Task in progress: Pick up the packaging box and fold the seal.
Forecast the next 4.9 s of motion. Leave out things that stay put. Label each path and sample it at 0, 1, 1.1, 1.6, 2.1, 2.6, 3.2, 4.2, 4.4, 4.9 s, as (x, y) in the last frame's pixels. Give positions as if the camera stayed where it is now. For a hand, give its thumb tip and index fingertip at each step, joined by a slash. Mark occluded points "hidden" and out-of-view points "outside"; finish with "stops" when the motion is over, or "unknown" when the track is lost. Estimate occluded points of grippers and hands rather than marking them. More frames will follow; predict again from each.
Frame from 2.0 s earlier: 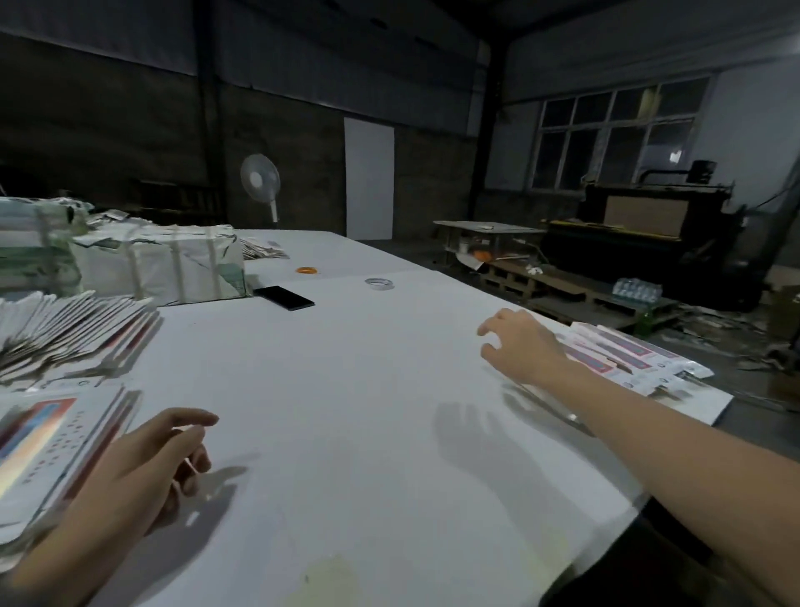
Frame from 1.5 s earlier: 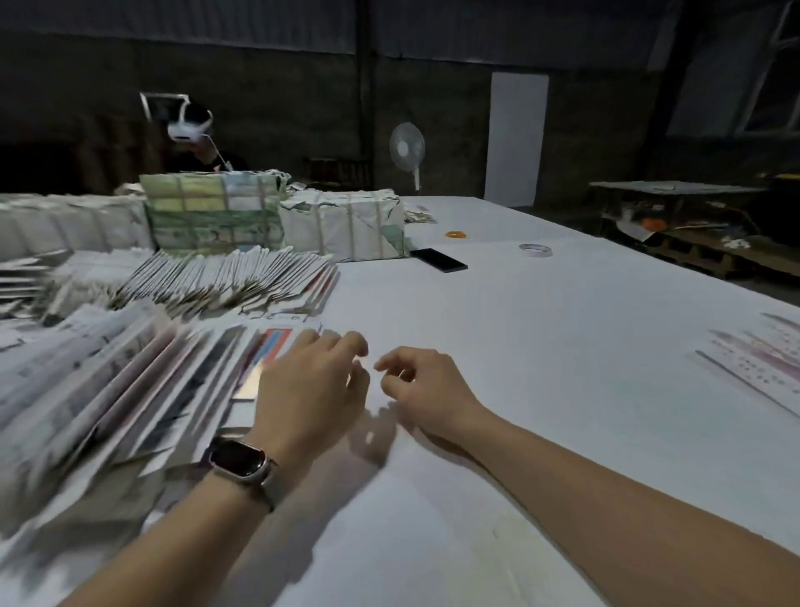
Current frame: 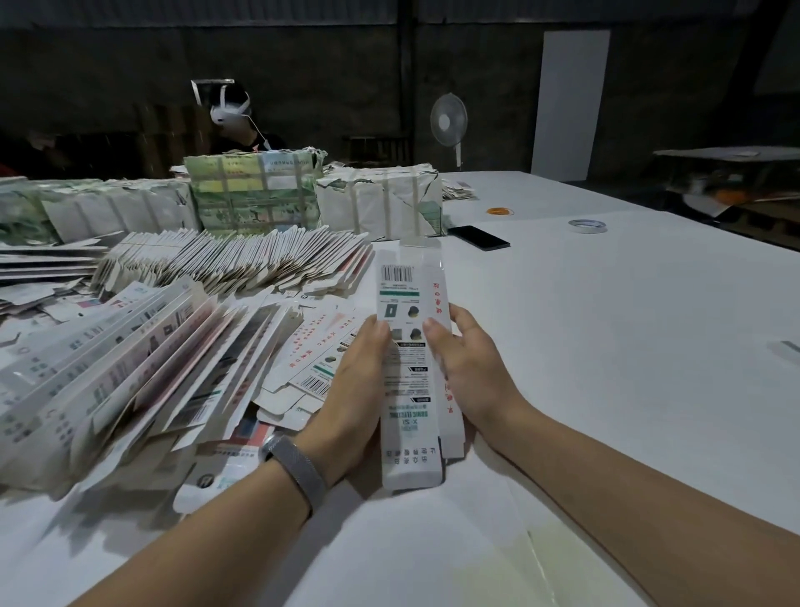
white toothbrush box with barcode: (412, 369) (412, 386) (416, 389) (423, 409) (422, 414) (418, 423) (421, 423) (428, 429) (430, 429) (439, 441)
left hand: (387, 316)/(417, 317) (382, 319)/(412, 324) (389, 319)/(411, 326) (392, 318)/(397, 318) (383, 322)/(390, 303) (396, 327)/(411, 309) (402, 330)/(413, 307) (409, 336)/(406, 315) (411, 337)/(407, 317) (427, 347)/(421, 320)
right hand: (422, 319)/(417, 307) (400, 340)/(380, 325) (405, 335)/(383, 324) (405, 336)/(397, 299) (411, 328)/(400, 295) (423, 325)/(412, 322) (425, 324)/(420, 318) (421, 327)/(414, 312) (422, 326)/(415, 316) (430, 326)/(435, 329)

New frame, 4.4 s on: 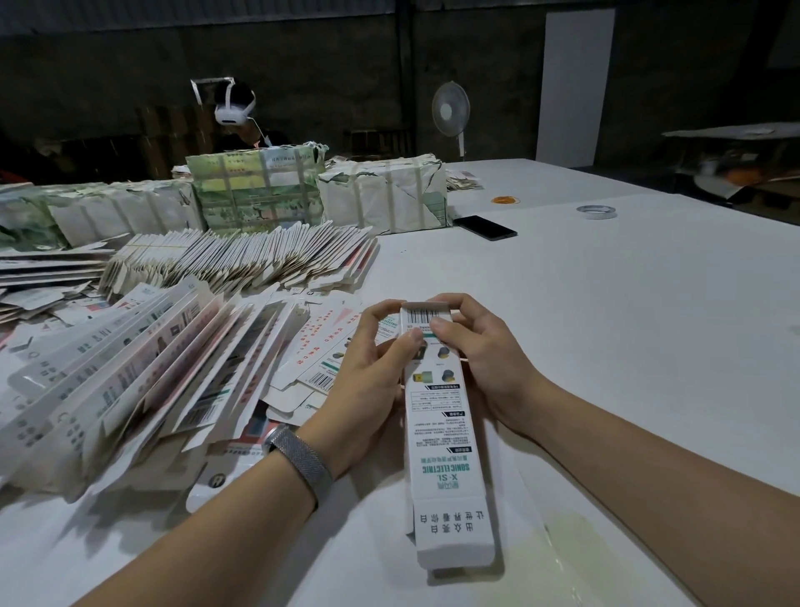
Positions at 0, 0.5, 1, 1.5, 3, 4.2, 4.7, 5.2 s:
white toothbrush box with barcode: (441, 423) (451, 436) (441, 430) (442, 433) (444, 443) (431, 420) (432, 423) (436, 426)
left hand: (419, 331)/(415, 310) (436, 341)/(429, 313) (437, 346)/(434, 301) (443, 350)/(434, 295) (448, 355)/(436, 302) (419, 337)/(415, 299) (420, 341)/(416, 305) (430, 345)/(422, 307)
right hand: (430, 319)/(422, 309) (438, 319)/(443, 322) (445, 320)/(448, 321) (443, 315)/(433, 317) (447, 317)/(439, 323) (439, 314)/(443, 311) (438, 315)/(446, 315) (441, 318)/(451, 321)

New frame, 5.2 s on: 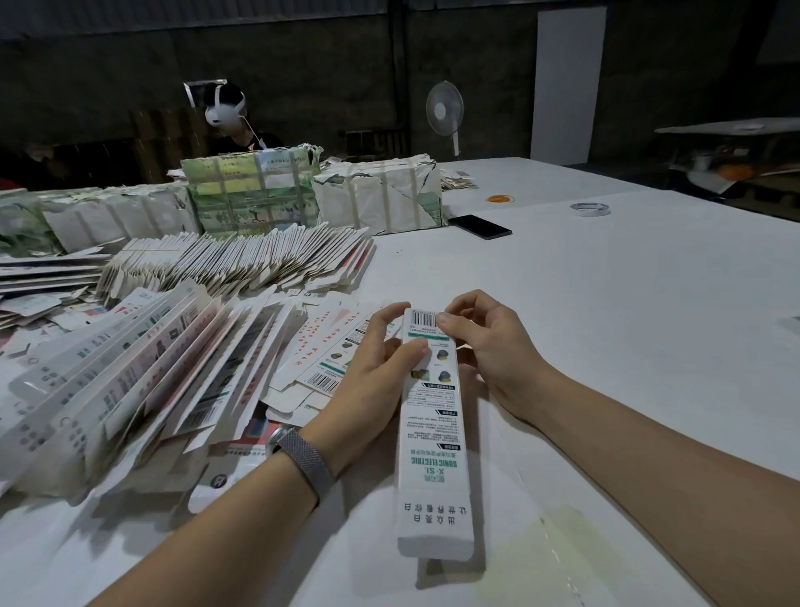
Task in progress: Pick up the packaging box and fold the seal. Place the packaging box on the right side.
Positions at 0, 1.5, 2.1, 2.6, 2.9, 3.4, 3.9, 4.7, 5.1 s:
white toothbrush box with barcode: (432, 423) (450, 363) outside outside outside hidden hidden hidden hidden
white and pink toothbrush box: (330, 354) (330, 354) (330, 354) (330, 354) (330, 354) (344, 348) (383, 304) (438, 367) (436, 381)
left hand: (427, 344)/(418, 307) (421, 330)/(380, 305) (404, 322)/(406, 316) (418, 336)/(430, 339) (432, 349)/(442, 343) (390, 364)/(379, 322) (361, 303)/(386, 266) (414, 342)/(410, 312) (431, 324)/(418, 321)
right hand: (437, 317)/(446, 320) (437, 380)/(437, 333) outside outside (552, 320)/(551, 311) (432, 351)/(423, 353) (441, 311)/(442, 299) (438, 307)/(441, 286) (437, 316)/(424, 301)

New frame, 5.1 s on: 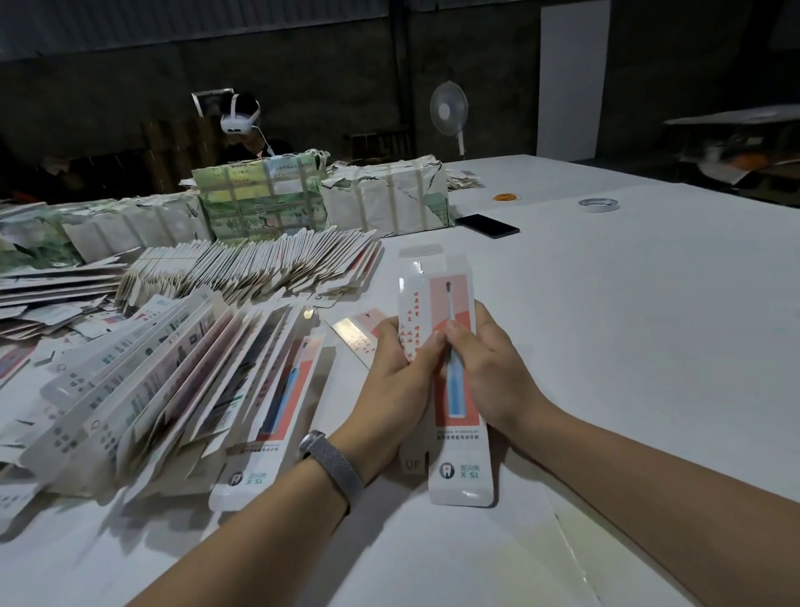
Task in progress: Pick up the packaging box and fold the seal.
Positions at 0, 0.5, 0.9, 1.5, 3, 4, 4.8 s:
white and pink toothbrush box: (448, 379) (449, 378) (448, 382) (443, 384) (457, 420) (461, 418) (455, 423)
left hand: (441, 323)/(427, 320) (437, 325)/(426, 320) (437, 318)/(433, 317) (420, 320)/(440, 324) (435, 336)/(427, 311) (435, 333)/(428, 311) (432, 330)/(423, 309)
right hand: (447, 316)/(434, 301) (446, 314)/(436, 292) (436, 307)/(438, 272) (439, 308)/(442, 275) (450, 313)/(440, 317) (453, 316)/(435, 304) (448, 311)/(444, 309)

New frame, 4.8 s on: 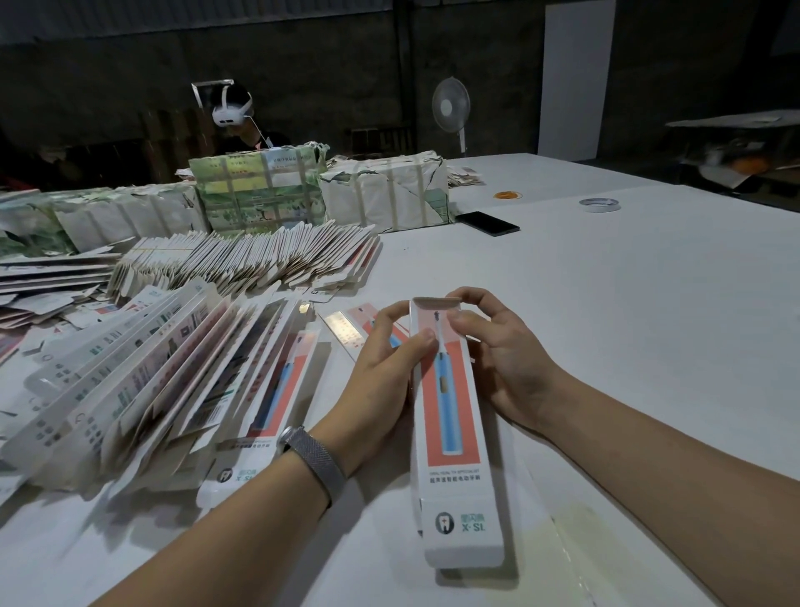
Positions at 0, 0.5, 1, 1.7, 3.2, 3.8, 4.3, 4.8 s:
white and pink toothbrush box: (451, 423) (444, 426) (450, 439) (453, 442) (449, 445) (445, 440) (452, 426) (447, 424)
left hand: (430, 327)/(421, 306) (428, 332)/(426, 312) (443, 330)/(438, 308) (450, 335)/(447, 313) (448, 343)/(443, 299) (438, 338)/(437, 307) (431, 332)/(424, 307) (423, 334)/(419, 304)
right hand: (447, 308)/(443, 306) (444, 306)/(442, 310) (450, 314)/(453, 316) (451, 311)/(439, 318) (459, 301)/(438, 316) (466, 308)/(453, 309) (454, 305)/(452, 314) (451, 298)/(447, 311)

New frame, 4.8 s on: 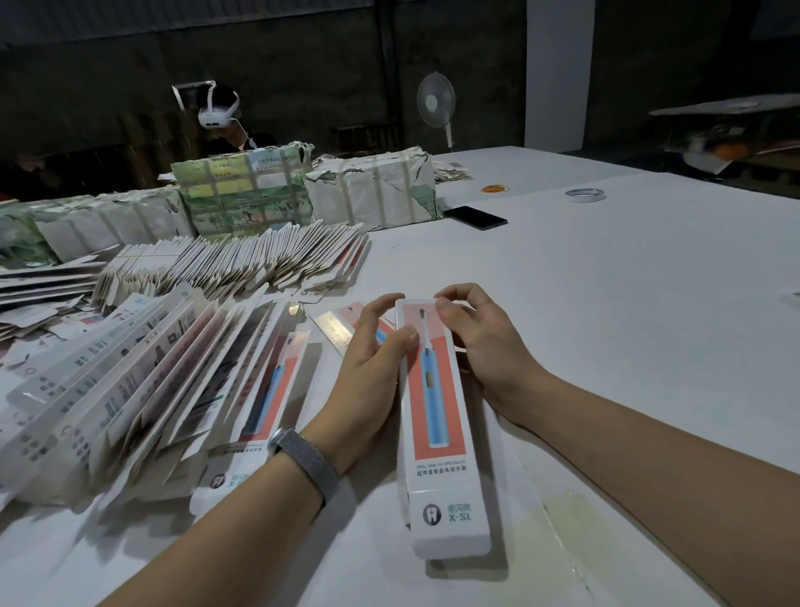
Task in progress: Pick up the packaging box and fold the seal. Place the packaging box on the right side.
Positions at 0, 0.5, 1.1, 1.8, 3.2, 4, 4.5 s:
white and pink toothbrush box: (436, 419) (459, 388) outside outside hidden hidden hidden
white and pink toothbrush box: (356, 328) (356, 328) (356, 328) (356, 328) (454, 362) (444, 376) (438, 379)
left hand: (412, 330)/(408, 301) (404, 307)/(393, 272) (425, 329)/(431, 302) (414, 338)/(434, 342) (432, 326)/(400, 298) (445, 331)/(425, 301) (425, 337)/(431, 320)
right hand: (438, 294)/(435, 307) (404, 371)/(419, 299) outside (562, 309)/(548, 295) (446, 310)/(437, 301) (437, 308)/(431, 287) (447, 303)/(433, 276)

